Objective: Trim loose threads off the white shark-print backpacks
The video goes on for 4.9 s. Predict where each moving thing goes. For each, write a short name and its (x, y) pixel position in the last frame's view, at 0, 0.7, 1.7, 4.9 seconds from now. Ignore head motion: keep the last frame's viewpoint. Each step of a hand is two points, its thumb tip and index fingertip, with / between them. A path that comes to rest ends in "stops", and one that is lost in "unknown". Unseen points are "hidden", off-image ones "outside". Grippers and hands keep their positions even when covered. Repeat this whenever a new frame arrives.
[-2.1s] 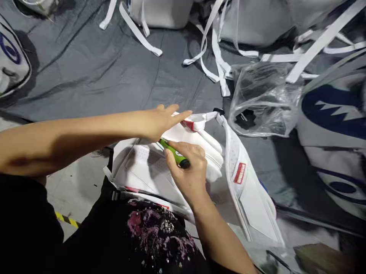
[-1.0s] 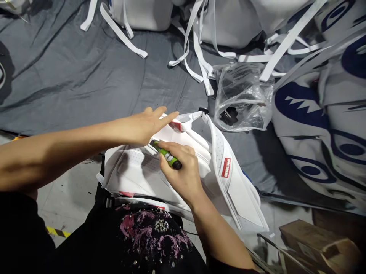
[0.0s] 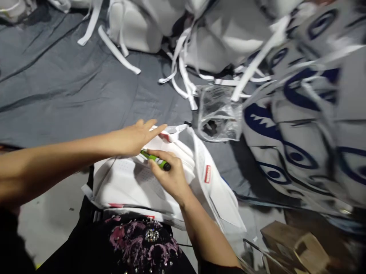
green thread-trimming pen: (156, 160) hidden (223, 156) hidden
white shark-print backpack: (163, 181) (154, 172) (161, 177) outside
white shark-print backpack: (346, 126) (346, 126) (346, 126) outside
small black tag: hidden (211, 124) (189, 144) hidden
left hand: (138, 143)/(165, 127) (133, 143)/(161, 128) (147, 157)/(153, 148) (165, 61)/(172, 56)
right hand: (148, 160)/(143, 153) (209, 129)/(214, 128) (201, 150)/(195, 148) outside

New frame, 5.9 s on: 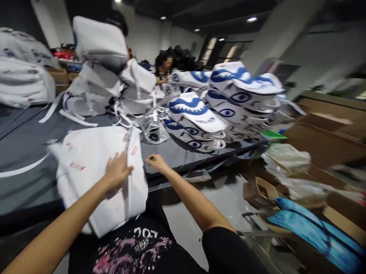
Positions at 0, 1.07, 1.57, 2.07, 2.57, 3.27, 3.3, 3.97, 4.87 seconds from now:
green thread-trimming pen: (151, 159) hidden (126, 169) (125, 168) (126, 167) (140, 148) (142, 150) (140, 153) (140, 149)
white shark-print backpack: (102, 175) (110, 154) (106, 161) (106, 161) (109, 157) (98, 158) (98, 159) (95, 156) (94, 155)
left hand: (136, 170)/(132, 158) (139, 153)/(132, 150) (122, 154)/(117, 148) (114, 151)/(117, 148) (119, 138)/(109, 136) (125, 157)/(124, 159) stops

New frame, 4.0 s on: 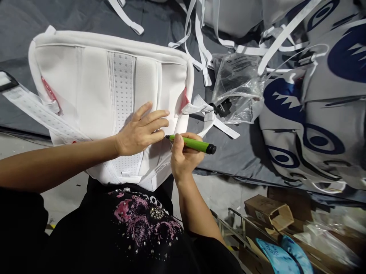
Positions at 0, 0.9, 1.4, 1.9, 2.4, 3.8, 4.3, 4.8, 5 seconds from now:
green thread-trimming pen: (192, 143) (196, 139) (198, 146) (189, 143) (192, 148) (180, 177) (193, 154) (190, 116) (191, 103)
white shark-print backpack: (113, 110) (113, 107) (113, 106) (113, 113) (117, 146) (157, 164) (154, 153) (152, 153) (151, 148)
left hand: (157, 133)/(157, 136) (157, 132)/(159, 136) (159, 133)/(158, 136) (157, 132)/(158, 136) (153, 127)/(152, 124) (160, 133)/(206, 92) (167, 126)/(198, 96) (168, 121)/(192, 96) (168, 121)/(191, 92)
right hand: (178, 136)/(180, 136) (179, 131)/(178, 136) (182, 137)/(183, 138) (176, 136)/(179, 135) (176, 142)/(175, 144) (166, 171)/(170, 164) (180, 152)/(187, 138) (175, 126)/(189, 102) (171, 124)/(184, 100)

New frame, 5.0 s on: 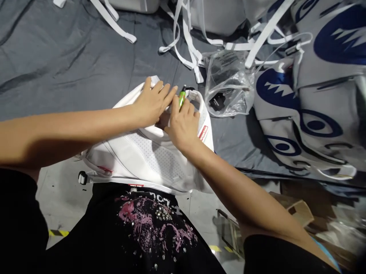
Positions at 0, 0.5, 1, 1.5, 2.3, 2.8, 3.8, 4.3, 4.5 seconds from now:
green thread-trimming pen: (181, 100) (180, 110) (177, 135) (169, 132) (163, 128) (167, 130) (162, 135) (159, 134) (158, 132)
white shark-print backpack: (149, 145) (151, 145) (153, 145) (149, 145) (145, 146) (144, 145) (155, 149) (162, 152) (163, 149)
left hand: (162, 119)/(179, 91) (160, 116)/(176, 93) (162, 115)/(175, 96) (164, 113)/(175, 97) (165, 115)/(177, 98) (163, 112)/(174, 99) (137, 123)/(167, 86) (134, 114)/(163, 85) (133, 113)/(162, 85)
right hand: (165, 121)/(174, 98) (173, 128)/(173, 107) (178, 137)/(168, 133) (182, 140)/(167, 133) (183, 138)/(168, 135) (184, 139)/(170, 135) (158, 138)/(150, 133) (160, 137)/(153, 130) (157, 135)/(150, 125)

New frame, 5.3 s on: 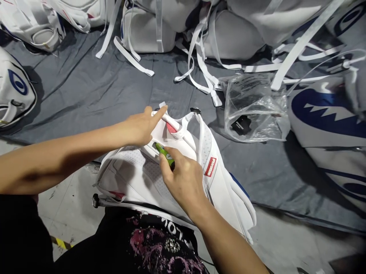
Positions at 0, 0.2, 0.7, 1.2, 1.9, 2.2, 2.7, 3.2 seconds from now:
green thread-trimming pen: (164, 154) (164, 153) (165, 154) (162, 153) (160, 154) (214, 153) (345, 142) (268, 140)
white shark-print backpack: (174, 177) (174, 177) (173, 178) (171, 176) (168, 175) (154, 173) (160, 174) (168, 175)
right hand: (161, 154)/(161, 149) (160, 154)/(159, 150) (162, 155)/(160, 147) (159, 154)/(154, 146) (158, 155)/(154, 148) (216, 153)/(206, 140) (319, 133)/(319, 123) (228, 129)/(237, 127)

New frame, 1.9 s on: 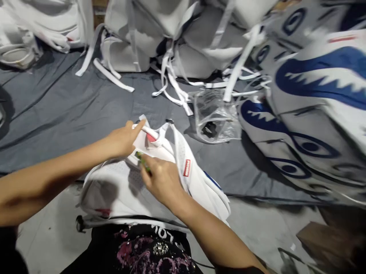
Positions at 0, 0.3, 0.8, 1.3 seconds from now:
green thread-trimming pen: (144, 162) (186, 155) (266, 137) (228, 140)
white shark-print backpack: (153, 181) (140, 181) (146, 181) (153, 181)
right hand: (142, 163)/(138, 157) (187, 155)/(179, 145) (252, 132)/(251, 126) (199, 134)/(205, 131)

